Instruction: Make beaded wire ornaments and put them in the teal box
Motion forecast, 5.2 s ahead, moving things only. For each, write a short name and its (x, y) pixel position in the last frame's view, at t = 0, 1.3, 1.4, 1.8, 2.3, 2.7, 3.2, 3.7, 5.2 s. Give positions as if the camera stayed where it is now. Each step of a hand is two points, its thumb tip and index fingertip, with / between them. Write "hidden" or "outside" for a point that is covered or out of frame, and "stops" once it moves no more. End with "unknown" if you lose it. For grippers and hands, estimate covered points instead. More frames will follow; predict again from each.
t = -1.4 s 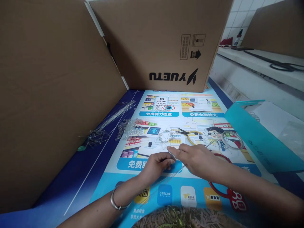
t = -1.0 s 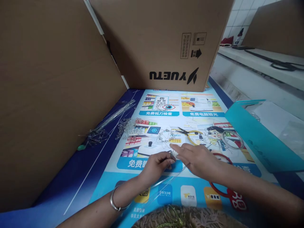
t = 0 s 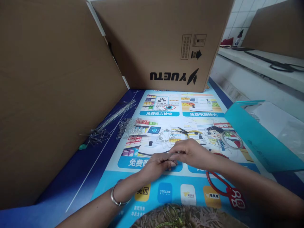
bundle of long thin silver wires: (169, 158) (167, 155) (167, 155) (167, 148) (164, 146) (162, 152) (162, 152) (163, 148) (167, 150)
bundle of short silver wire pieces: hidden hidden hidden (166, 161) (143, 159) (159, 163) (161, 162) (140, 156) (87, 170)
left hand: (175, 162)/(177, 165) (171, 158)/(175, 159) (170, 157)/(174, 162) (166, 157)/(167, 161) (138, 162)/(141, 163) (158, 162)/(160, 160) (162, 161)/(160, 166) (138, 159)/(140, 159) (83, 177)/(82, 183)
right hand: (173, 157)/(169, 159) (177, 149)/(178, 153) (177, 148)/(180, 152) (177, 144)/(183, 149) (177, 145)/(187, 149) (173, 150)/(181, 154) (173, 150)/(180, 154) (179, 147)/(183, 152) (178, 149)/(182, 154)

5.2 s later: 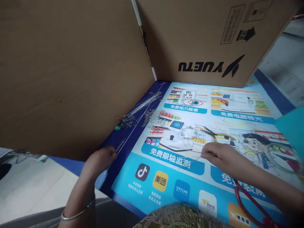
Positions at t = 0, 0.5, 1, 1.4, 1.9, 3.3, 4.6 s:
bundle of long thin silver wires: (190, 151) (194, 149) (200, 155) (225, 143) outside (204, 115) (195, 137)
bundle of short silver wire pieces: (119, 148) (121, 150) (124, 153) (124, 153) (124, 153) hidden hidden
left hand: (116, 153)/(115, 157) (130, 141)/(130, 138) (202, 161)/(203, 164) (197, 156)/(197, 159) (198, 159)/(200, 159) unknown
right hand: (204, 153)/(207, 160) (206, 153)/(210, 159) (210, 153)/(212, 157) (223, 138)/(221, 146) (254, 134)/(226, 145) (197, 161)/(191, 151) (207, 166)/(204, 160)

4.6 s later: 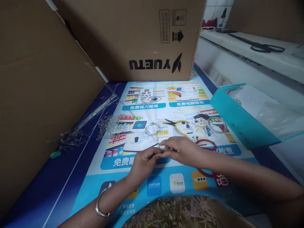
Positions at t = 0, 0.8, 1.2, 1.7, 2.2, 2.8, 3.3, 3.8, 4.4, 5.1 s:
red-handled scissors: (203, 155) (202, 153) (199, 153) (202, 173) (193, 174) (191, 173) (191, 175) (184, 165) stops
bundle of long thin silver wires: (153, 130) (167, 136) (168, 142) (171, 148) (172, 158) (169, 164) (169, 167) (166, 165) (165, 165) (165, 168)
left hand: (162, 153)/(162, 157) (167, 159)/(167, 162) (165, 170)/(164, 171) (165, 173)/(166, 173) (166, 180)/(167, 181) (166, 183)/(166, 185) (165, 186)/(164, 187) (165, 180)/(161, 183) stops
right hand: (166, 151)/(164, 147) (208, 158)/(197, 145) (208, 156)/(195, 150) (195, 181)/(194, 176) (183, 181)/(185, 177) (181, 180)/(185, 178) (179, 167)/(182, 182) (177, 175)/(176, 177) (179, 174)/(178, 177) (172, 170)/(186, 177)

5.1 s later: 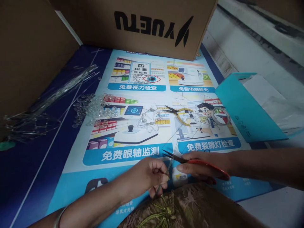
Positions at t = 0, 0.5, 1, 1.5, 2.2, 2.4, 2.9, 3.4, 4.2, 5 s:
red-handled scissors: (196, 162) (195, 167) (199, 167) (226, 149) (209, 136) (208, 135) (208, 135) (201, 138) (198, 138) (219, 172)
bundle of long thin silver wires: (170, 164) (169, 164) (157, 164) (175, 129) (182, 135) (183, 134) (188, 134) (163, 123) (152, 141) (179, 151)
left hand: (172, 178)/(167, 180) (171, 178)/(165, 180) (164, 167)/(160, 172) (173, 134)/(172, 139) (184, 136)/(177, 138) (184, 138)/(178, 137) (182, 137)/(180, 139) (166, 144)/(170, 140) (158, 148)/(163, 147) (178, 173)/(178, 175)
right hand: (182, 169)/(196, 176) (183, 177)/(188, 176) (190, 178)/(193, 176) (231, 153)/(230, 150) (214, 139)/(208, 135) (211, 137)/(207, 134) (211, 137)/(204, 134) (204, 140)/(199, 135) (202, 139)/(197, 136) (213, 185)/(203, 172)

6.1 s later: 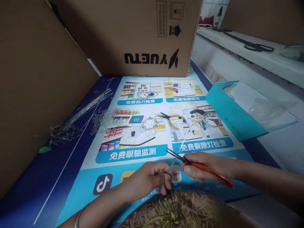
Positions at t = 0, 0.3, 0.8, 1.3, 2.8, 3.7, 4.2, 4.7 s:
red-handled scissors: (199, 167) (199, 168) (198, 170) (198, 169) (195, 164) (190, 164) (195, 162) (222, 129)
bundle of long thin silver wires: (175, 158) (168, 155) (162, 144) (167, 154) (172, 166) (171, 166) (163, 164) (176, 140)
left hand: (172, 176)/(173, 181) (169, 166)/(171, 174) (164, 162)/(167, 163) (166, 166)/(170, 173) (173, 177)/(170, 181) (172, 174)/(169, 181) (168, 167)/(167, 174) (170, 148)/(172, 151)
right hand: (187, 172)/(192, 176) (188, 177)/(187, 172) (188, 179)/(189, 171) (188, 179)/(187, 170) (183, 172)/(193, 182) (180, 172)/(185, 176) (187, 173)/(188, 179) (218, 136)/(218, 126)

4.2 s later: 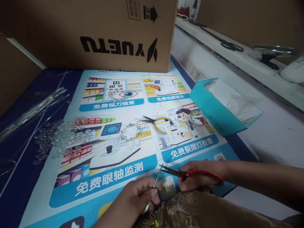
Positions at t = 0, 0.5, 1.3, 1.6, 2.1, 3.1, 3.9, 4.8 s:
red-handled scissors: (191, 174) (212, 131) (187, 129) stops
bundle of long thin silver wires: (155, 184) (166, 149) (170, 145) (169, 144) (168, 139) (154, 136) (157, 148) (159, 147)
small pale blue piece: hidden hidden hidden hidden hidden (169, 139) (175, 147) hidden
left hand: (162, 189)/(161, 195) (161, 162)/(163, 162) (168, 156)/(169, 157) (169, 156)/(169, 156) (165, 149)/(163, 152) (159, 142)/(157, 145) (160, 150)/(164, 145) (163, 146)/(166, 147)
right hand: (184, 190)/(184, 193) (208, 138)/(207, 127) (206, 125)/(206, 126) (222, 149)/(224, 149) (221, 147)/(221, 146) (163, 141)/(163, 141) (162, 148)/(159, 147) (161, 143)/(160, 144)

